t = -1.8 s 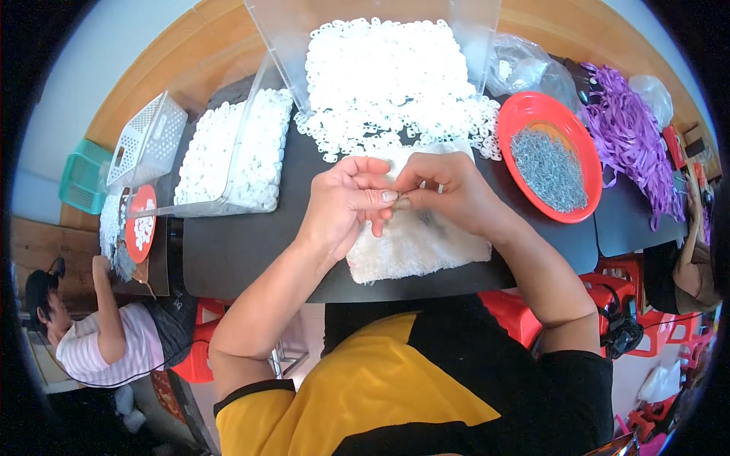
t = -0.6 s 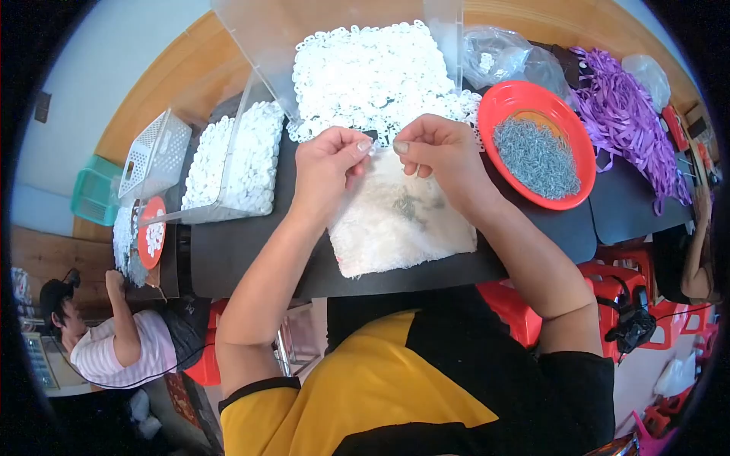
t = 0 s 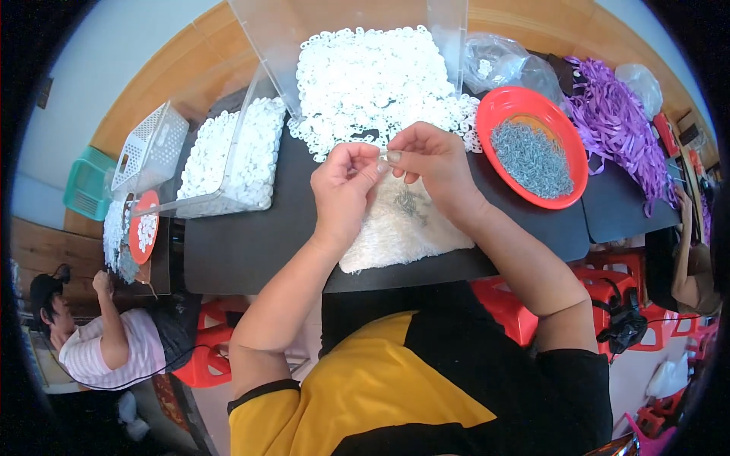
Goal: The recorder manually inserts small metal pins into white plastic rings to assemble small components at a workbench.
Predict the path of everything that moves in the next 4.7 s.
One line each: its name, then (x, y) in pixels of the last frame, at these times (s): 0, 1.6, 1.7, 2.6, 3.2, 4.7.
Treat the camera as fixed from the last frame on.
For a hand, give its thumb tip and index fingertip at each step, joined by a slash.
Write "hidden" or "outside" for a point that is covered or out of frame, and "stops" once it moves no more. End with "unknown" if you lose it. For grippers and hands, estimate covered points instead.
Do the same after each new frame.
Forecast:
left hand: (383, 163)/(379, 158) (370, 162)/(374, 163) (370, 161)/(374, 163) (372, 168)/(375, 172) (370, 164)/(371, 167) (376, 171)/(376, 176)
right hand: (394, 158)/(391, 150) (391, 160)/(389, 157) (392, 161)/(389, 157) (388, 165)/(387, 165) (390, 163)/(387, 155) (390, 173)/(386, 165)

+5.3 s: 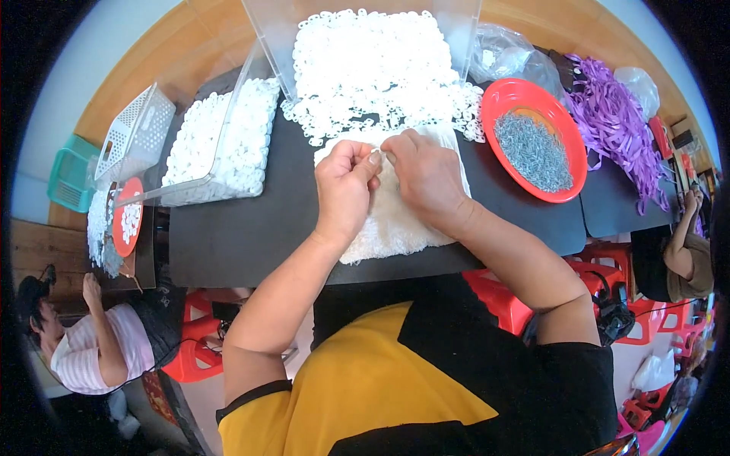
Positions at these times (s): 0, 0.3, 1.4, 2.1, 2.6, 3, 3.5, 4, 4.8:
white plastic ring: (375, 153) (378, 152) (392, 156) (351, 136) (351, 138) (360, 138) (362, 139) hidden hidden
white plastic ring: hidden hidden hidden hidden hidden (381, 128) (375, 132) (376, 143) (381, 149)
left hand: (375, 154)/(377, 158) (378, 154)/(380, 159) (389, 158)/(383, 162) (348, 138)/(351, 142) (347, 139)/(351, 143) (356, 140)/(359, 143) (359, 141)/(361, 146) (377, 151)/(370, 135) (389, 160)/(378, 137)
right hand: (395, 165)/(393, 152) (395, 167)/(398, 155) (339, 116)/(335, 110) (394, 123)/(390, 120) (379, 142)/(378, 133) (384, 129)/(374, 130) (382, 130)/(373, 133) (386, 133)/(379, 139) (388, 139)/(389, 150)

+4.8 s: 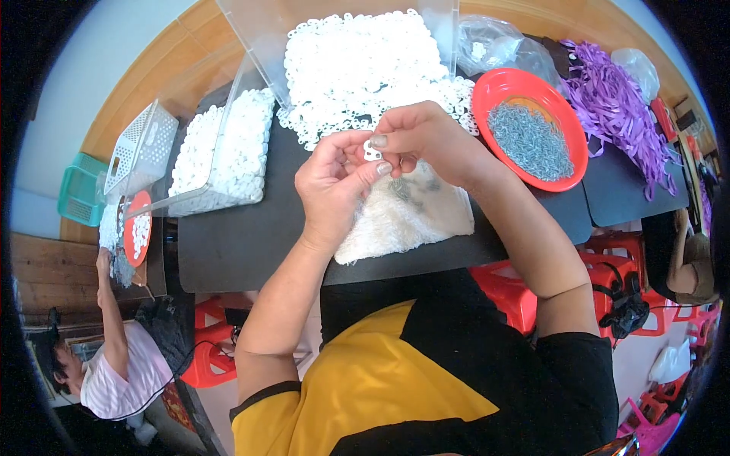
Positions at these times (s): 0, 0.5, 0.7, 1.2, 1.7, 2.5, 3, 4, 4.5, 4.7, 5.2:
left hand: (380, 161)/(368, 139) (376, 161)/(363, 139) (371, 159)/(359, 139) (385, 163)/(369, 148) (386, 163)/(367, 150) (375, 158)/(365, 152) (369, 150)/(374, 156) (365, 149)/(371, 155) (363, 151)/(367, 158) (358, 148)/(364, 155) (356, 146)/(362, 150)
right hand: (377, 140)/(379, 151) (373, 139)/(376, 154) (374, 139)/(376, 150) (378, 142)/(382, 156) (377, 141)/(384, 155) (381, 138)/(384, 149) (381, 140)/(382, 145) (384, 144)/(381, 137) (378, 152)/(378, 147) (391, 136)/(390, 136) (400, 160)/(397, 155)

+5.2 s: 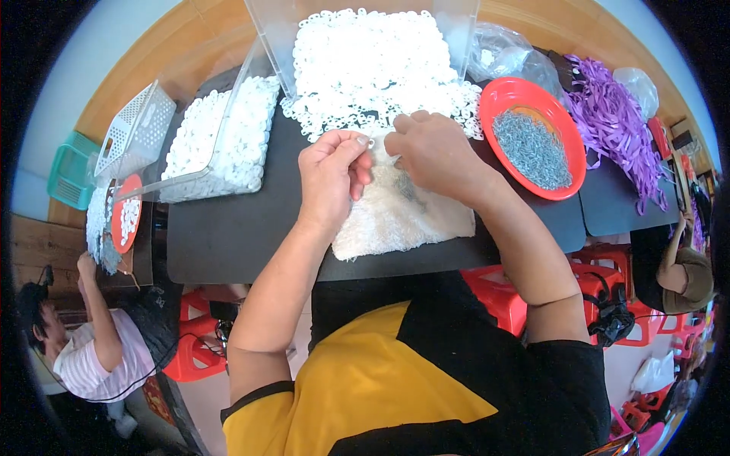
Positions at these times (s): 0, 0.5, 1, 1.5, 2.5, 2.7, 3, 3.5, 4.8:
white plastic ring: (368, 142) (349, 132) (364, 138) (377, 146) (379, 148) (378, 150) (378, 146) (372, 149) (399, 122)
white plastic ring: hidden (390, 162) (387, 168) (386, 130) (383, 140) (381, 143) (382, 139) (376, 143) (405, 124)
left hand: (362, 139)/(368, 144) (344, 131)/(350, 136) (354, 136)/(360, 141) (368, 143)/(374, 148) (376, 146)/(379, 149) (378, 148)/(377, 152) (377, 144)/(378, 149) (372, 146)/(373, 154) (396, 132)/(394, 139)
right hand: (404, 157)/(401, 153) (406, 151)/(402, 149) (394, 169)/(393, 160) (394, 132)/(391, 129) (392, 132)/(389, 134) (389, 137)/(385, 137) (389, 132)/(386, 134) (382, 138)/(379, 139) (404, 126)/(399, 127)

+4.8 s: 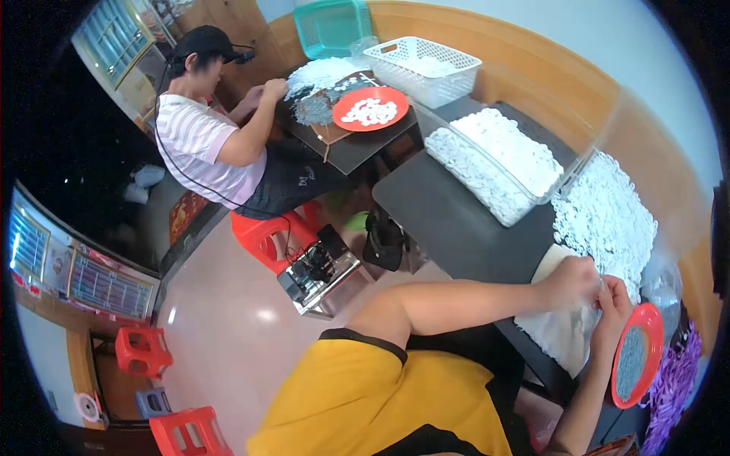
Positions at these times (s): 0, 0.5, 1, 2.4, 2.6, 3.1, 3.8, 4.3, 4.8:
white plastic ring: (600, 280) (597, 282) (596, 284) (595, 285) (593, 290) (587, 272) (578, 283) (583, 280) (588, 278)
left hand: (594, 284)/(589, 286) (591, 285)/(589, 288) (591, 284)/(587, 289) (589, 288)/(585, 288) (589, 292)/(585, 294) (585, 269)/(584, 273) (577, 280)/(575, 284) (579, 281)/(577, 281) (574, 289)/(575, 285)

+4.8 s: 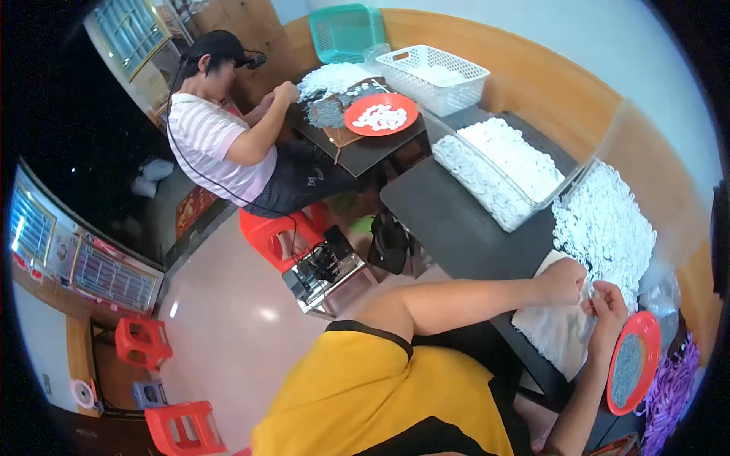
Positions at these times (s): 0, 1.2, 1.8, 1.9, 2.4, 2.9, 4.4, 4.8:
left hand: (573, 295)/(573, 291) (586, 294)/(588, 290) (584, 295)/(586, 288) (582, 294)/(585, 287) (574, 273)/(576, 272) (578, 278)/(583, 275) stops
right hand: (597, 294)/(595, 286) (594, 295)/(598, 283) (595, 294)/(598, 282) (594, 295)/(597, 282) (622, 290)/(623, 281) (601, 341)/(604, 334) (601, 294)/(602, 291) (591, 295)/(592, 290)

